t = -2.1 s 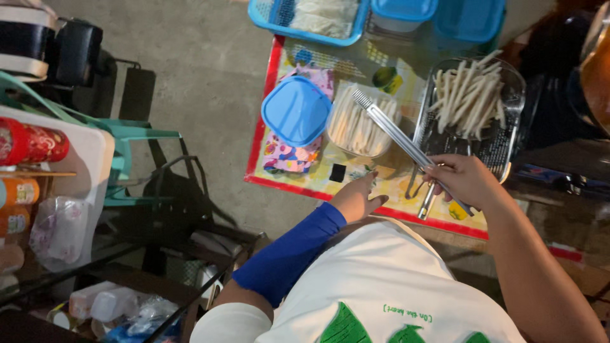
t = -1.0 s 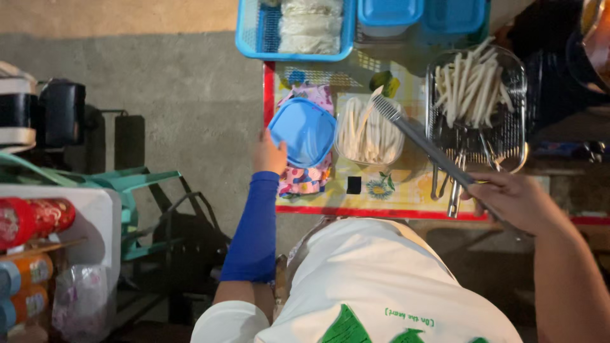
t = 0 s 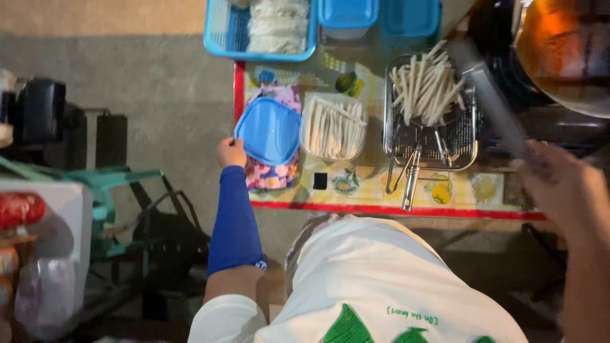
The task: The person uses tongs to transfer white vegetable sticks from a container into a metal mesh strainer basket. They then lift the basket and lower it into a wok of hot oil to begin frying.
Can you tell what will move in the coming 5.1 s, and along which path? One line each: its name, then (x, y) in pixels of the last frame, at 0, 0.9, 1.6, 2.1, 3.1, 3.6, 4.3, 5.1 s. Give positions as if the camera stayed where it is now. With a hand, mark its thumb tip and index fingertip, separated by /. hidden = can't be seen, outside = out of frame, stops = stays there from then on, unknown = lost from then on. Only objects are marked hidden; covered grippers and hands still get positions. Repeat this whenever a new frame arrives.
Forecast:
long metal tongs: (505, 119) (393, 160) (402, 166) (452, 173) (449, 175) (449, 161) (482, 176) (569, 111)
square blue lid: (268, 131) (285, 113) (293, 113) (328, 129) (333, 126) stops
left hand: (241, 134)/(236, 135) (295, 138)/(286, 132) (310, 140)/(299, 134) (351, 163)/(348, 153) (351, 163)/(356, 137) (355, 154)/(356, 129) (383, 142)/(378, 112) (436, 187)/(426, 168)
right hand: (517, 169)/(533, 150) (414, 177)/(411, 164) (424, 189)/(419, 175) (473, 199)/(469, 192) (472, 208)/(468, 200) (468, 204)/(459, 199) (475, 226)/(479, 211) (584, 167)/(583, 148)

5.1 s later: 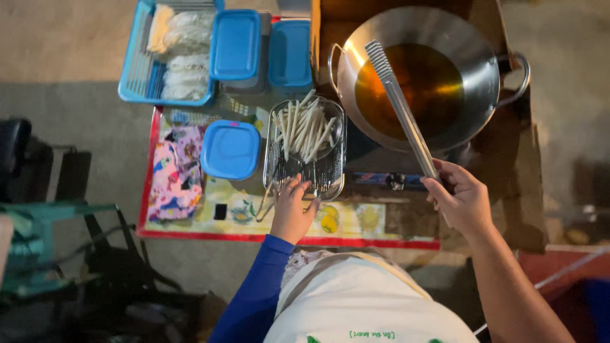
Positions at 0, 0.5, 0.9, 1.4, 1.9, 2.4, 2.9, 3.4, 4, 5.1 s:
long metal tongs: (410, 129) (393, 149) (407, 151) (443, 143) (443, 142) (436, 149) (381, 180) (379, 201) (369, 197) (376, 187)
short slotted metal tongs: (270, 198) (270, 198) (270, 198) (283, 180) (290, 178) (294, 179) (288, 183) (287, 183) (279, 186) (265, 184)
left hand: (317, 201)/(308, 184) (342, 199)/(334, 185) (325, 189)/(315, 178) (289, 185)/(280, 176) (291, 188)/(283, 177) (290, 187)/(280, 176) (283, 191)/(273, 177) (281, 190)/(273, 177) (280, 192)/(272, 180) (249, 207)/(244, 201)
right hand: (428, 180)/(431, 162) (422, 194)/(414, 180) (434, 199)/(429, 182) (460, 196)/(458, 179) (458, 194)/(457, 178) (457, 204)/(455, 186) (410, 229)/(410, 212) (393, 231)/(393, 225) (379, 218)/(382, 210) (393, 217)/(393, 208)

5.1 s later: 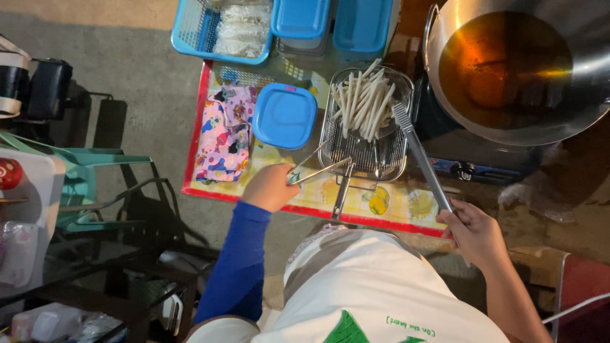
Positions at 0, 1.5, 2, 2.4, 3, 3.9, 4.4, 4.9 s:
long metal tongs: (430, 179) (427, 161) (420, 162) (427, 161) (420, 158) (413, 169) (428, 193) (432, 179)
short slotted metal tongs: (316, 164) (343, 124) (350, 123) (339, 127) (341, 129) (336, 135) (351, 140) (362, 140)
left hand: (295, 186)/(290, 179) (332, 140)/(323, 156) (336, 142)/(329, 154) (328, 146)/(322, 158) (328, 152)/(323, 164) (323, 162)/(323, 163) (336, 173)/(339, 172) (356, 179)/(360, 180)
right hand: (446, 213)/(445, 203) (441, 190)/(444, 180) (432, 189)/(436, 176) (438, 192)/(444, 180) (431, 187)/(431, 178) (424, 214)/(432, 200) (433, 246)/(444, 228) (457, 227)/(457, 214)

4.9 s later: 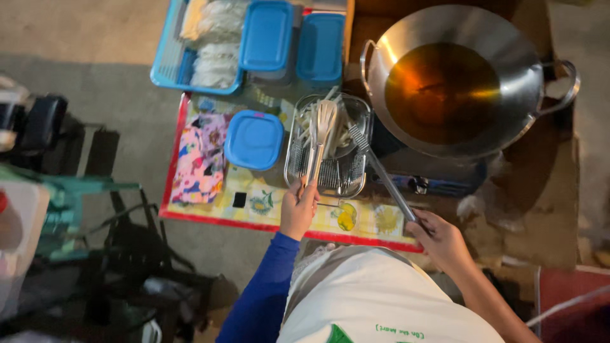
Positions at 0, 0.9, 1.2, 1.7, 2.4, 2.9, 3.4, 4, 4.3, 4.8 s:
long metal tongs: (388, 183) (392, 167) (394, 169) (486, 146) (480, 135) (479, 132) (486, 133) (485, 136) stops
long white vegetable stick: hidden (342, 100) (342, 113) (446, 78) (446, 75) (444, 72) (453, 67) stops
left hand: (313, 183)/(318, 184) (319, 195)/(324, 191) (306, 184)/(309, 191) (305, 181)/(310, 182) (310, 188)/(315, 190) stops
right hand: (411, 227)/(413, 215) (409, 198)/(411, 186) (416, 211)/(421, 193) (491, 200)/(500, 185) (482, 186)/(500, 170) (482, 187)/(500, 171) (488, 188)/(503, 172) (488, 189)/(498, 174) stops

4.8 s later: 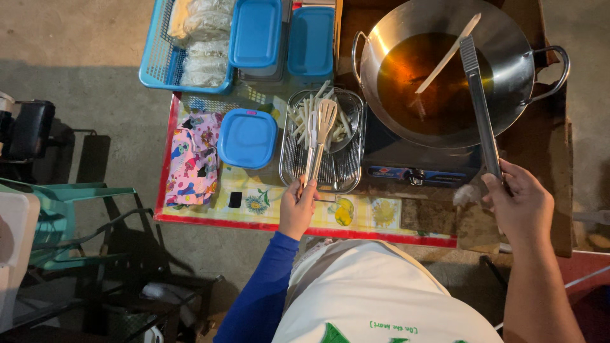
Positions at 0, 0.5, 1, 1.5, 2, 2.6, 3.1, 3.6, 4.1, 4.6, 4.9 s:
long metal tongs: (483, 126) (405, 145) (378, 160) (374, 161) (399, 147) (448, 143) (401, 140) (390, 134) (361, 153) (352, 118) (354, 119)
short slotted metal tongs: (317, 146) (308, 148) (299, 153) (315, 154) (326, 140) (342, 117) (329, 125) (302, 134) (296, 131) stops
long white vegetable stick: (448, 54) (350, 91) (331, 84) (331, 84) (331, 84) (331, 84) (331, 84) (331, 84) (331, 84) (331, 84) (327, 82)
bunch of white vegetable sticks: (317, 117) (317, 117) (317, 117) (317, 117) (317, 117) (317, 117) (317, 117) (315, 105) (305, 102) (320, 107) (320, 107)
left hand: (313, 182)/(318, 182) (304, 183)/(309, 184) (296, 183)/(301, 183) (309, 185)/(314, 185) (321, 175)/(324, 170) (340, 162)/(343, 161) (327, 167)/(329, 161) (295, 167)/(298, 166) (288, 150)/(293, 160) stops
right hand: (488, 176)/(497, 161) (428, 197)/(434, 177) (394, 194)/(402, 180) (387, 204)/(391, 191) (413, 205)/(423, 184) (462, 208)/(470, 188) (423, 174)/(434, 165) (404, 163)/(416, 158) (373, 189)/(383, 178) (361, 151)/(370, 146) (358, 138)/(368, 138)

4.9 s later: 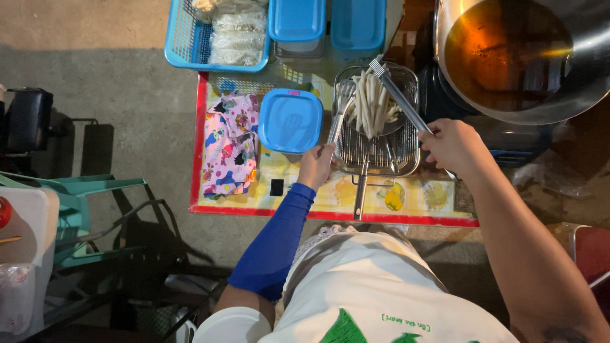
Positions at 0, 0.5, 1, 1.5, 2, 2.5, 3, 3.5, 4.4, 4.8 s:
long metal tongs: (412, 114) (408, 100) (434, 124) (418, 144) (404, 150) (448, 161) (434, 154) (429, 153) (445, 168) (474, 174)
short slotted metal tongs: (337, 122) (340, 121) (339, 121) (341, 119) (333, 122) (339, 123) (340, 121) (345, 120) (371, 118) (362, 126)
long white vegetable stick: (368, 71) (366, 57) (376, 87) hidden hidden hidden hidden hidden hidden hidden
left hand: (332, 144)/(335, 156) (334, 143)/(338, 153) (333, 142)/(337, 150) (334, 140)/(337, 151) (326, 146)/(329, 158) (332, 144)/(334, 155) (333, 143)/(335, 153) (337, 143)/(338, 153) (359, 140)/(352, 157) (351, 144)/(348, 159)
right hand: (420, 135)/(424, 134) (421, 132)/(430, 119) (459, 163)/(468, 144) (441, 178)/(445, 160) (423, 177)/(425, 163) (462, 184)/(458, 179) (452, 177)/(450, 172) (442, 177)/(445, 167) (460, 194)/(460, 182) (497, 202)/(496, 195)

